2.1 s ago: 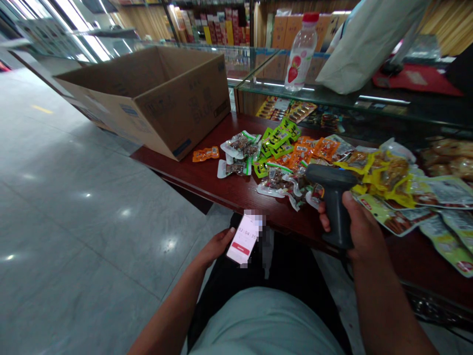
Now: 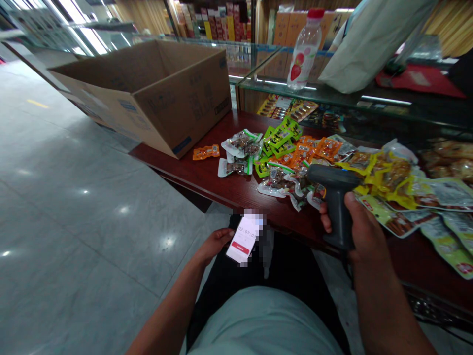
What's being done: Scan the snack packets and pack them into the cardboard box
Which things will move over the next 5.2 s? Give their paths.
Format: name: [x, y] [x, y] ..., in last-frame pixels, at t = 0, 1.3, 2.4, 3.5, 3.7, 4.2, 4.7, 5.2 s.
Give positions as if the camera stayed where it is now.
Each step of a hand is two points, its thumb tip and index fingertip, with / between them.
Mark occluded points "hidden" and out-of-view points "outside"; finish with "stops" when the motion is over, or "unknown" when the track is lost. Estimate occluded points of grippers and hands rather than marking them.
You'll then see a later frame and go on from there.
smartphone with lit screen: [245, 239] [244, 238] [246, 237] [248, 236] [249, 234] [250, 231] [250, 231] [254, 222]
left hand: [238, 233]/[239, 236] [237, 234]/[238, 235] [240, 233]/[240, 235] [243, 231]/[243, 232] [243, 228]/[244, 229] [238, 223]/[244, 224] [225, 231]/[238, 234] [232, 220]/[242, 221]

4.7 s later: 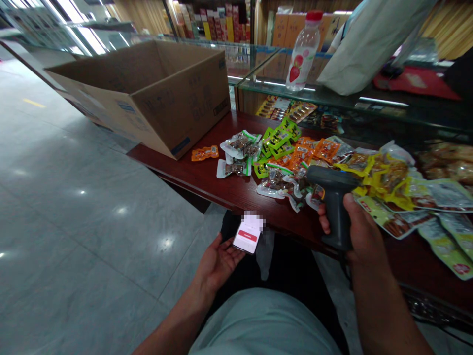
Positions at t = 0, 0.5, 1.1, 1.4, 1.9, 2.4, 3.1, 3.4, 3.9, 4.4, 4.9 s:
dark gray barcode scanner: [335, 193] [335, 193] [335, 193] [335, 193] [335, 195] [335, 195] [332, 195] [331, 194] [343, 193] [319, 188] [309, 187]
smartphone with lit screen: [249, 233] [254, 223] [253, 223] [251, 225] [237, 255] [237, 251] [254, 222] stops
left hand: [224, 233]/[237, 235] [231, 222]/[241, 223] [242, 229]/[244, 226] [238, 233]/[241, 230] [221, 276]/[222, 270] [223, 271]/[224, 265] [244, 224]/[246, 222] [245, 223]/[247, 222] [201, 174]/[204, 172] [209, 160]/[195, 146] [200, 155]/[194, 151]
right hand: [344, 193]/[325, 206] [345, 193]/[324, 201] [345, 193]/[324, 205] [345, 193]/[324, 203] [343, 193]/[324, 204] [342, 194]/[325, 205] [340, 194]/[321, 200] [339, 194]/[320, 205] [347, 194]/[331, 199] [323, 191]/[310, 196] [313, 188]/[302, 196]

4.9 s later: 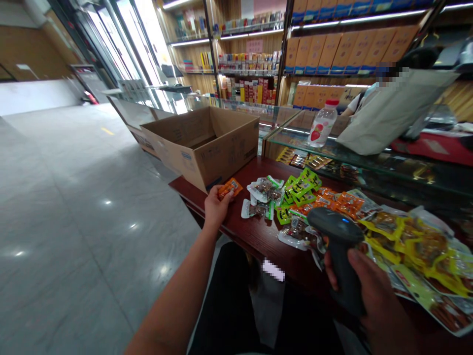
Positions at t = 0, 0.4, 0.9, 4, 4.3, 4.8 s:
dark gray barcode scanner: [339, 245] [338, 245] [290, 236] [190, 281] [209, 293] [258, 279]
small orange snack packet: [229, 188] [231, 188] [225, 195] [210, 308] [232, 332] [209, 293]
left hand: [232, 192]/[227, 188] [232, 189]/[229, 187] [228, 201]/[219, 204] [209, 318]/[209, 294] [229, 351]/[231, 319] [211, 305]/[215, 284]
right hand: [344, 247]/[331, 252] [342, 248]/[327, 254] [293, 241]/[286, 255] [290, 327]/[276, 317] [231, 310]/[219, 302] [259, 284]/[251, 286]

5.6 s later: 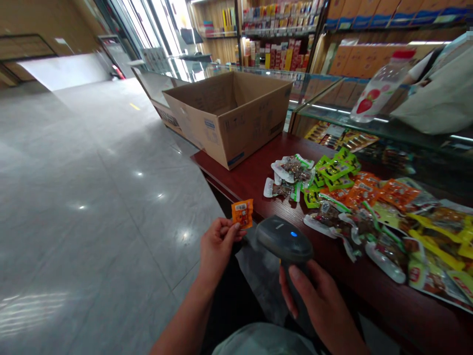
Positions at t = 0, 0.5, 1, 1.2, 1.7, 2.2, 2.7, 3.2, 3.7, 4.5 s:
dark gray barcode scanner: [287, 252] [291, 250] [291, 248] [295, 247] [306, 243] [315, 239] [315, 239] [319, 238] [329, 234] [323, 231]
small orange snack packet: [242, 215] [247, 214] [248, 214] [225, 180] hidden hidden hidden hidden hidden hidden
clear green-edged snack packet: [292, 167] [292, 167] [292, 167] [292, 167] [292, 167] [289, 164] [286, 163] [282, 162] [272, 170] [265, 188]
left hand: [242, 223]/[234, 227] [246, 224]/[240, 228] [245, 223]/[240, 227] [224, 190]/[216, 193] [209, 104]/[205, 100] [287, 168]/[279, 154] [283, 173]/[277, 162] [283, 177]/[274, 168] [270, 181]/[265, 179] [259, 189]/[257, 187]
right hand: [287, 264]/[283, 287] [292, 261]/[286, 283] [294, 260]/[288, 284] [298, 257]/[291, 280] [306, 252]/[296, 270] [316, 244]/[306, 260] [315, 244]/[303, 255] [320, 242]/[306, 250] [331, 237]/[316, 255] [326, 242]/[316, 264]

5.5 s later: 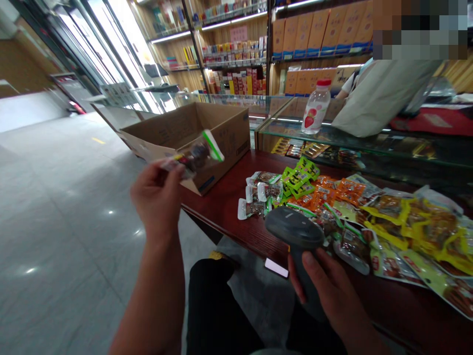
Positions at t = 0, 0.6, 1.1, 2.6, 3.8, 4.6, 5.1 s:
dark gray barcode scanner: [297, 242] [303, 241] [304, 242] [306, 252] [296, 238] [312, 224] [320, 217]
clear green-edged snack packet: [252, 209] [252, 209] [252, 209] [242, 209] [242, 206] [180, 122] hidden
open cardboard box: [189, 141] [189, 141] [198, 146] stops
left hand: [183, 166]/[179, 161] [198, 152]/[191, 156] [223, 196]/[226, 189] [235, 216]/[228, 220] [236, 213]/[230, 218] [170, 137]/[157, 141] [259, 169]/[266, 165]
right hand: [302, 251]/[296, 277] [307, 250]/[299, 273] [308, 249]/[301, 271] [311, 259]/[301, 283] [300, 246]/[293, 271] unknown

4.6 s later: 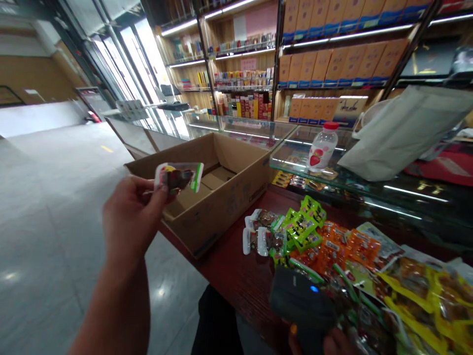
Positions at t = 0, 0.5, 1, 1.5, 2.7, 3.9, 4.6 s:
dark gray barcode scanner: [327, 315] [336, 300] [409, 323] outside outside hidden hidden
small orange snack packet: hidden hidden hidden [337, 233] [366, 259] [365, 253] hidden
left hand: [166, 187]/[152, 191] [263, 229]/[271, 224] [281, 235]/[283, 233] [325, 246]/[333, 237] [392, 292]/[360, 263] [355, 272]/[351, 268] [227, 181]/[219, 180]

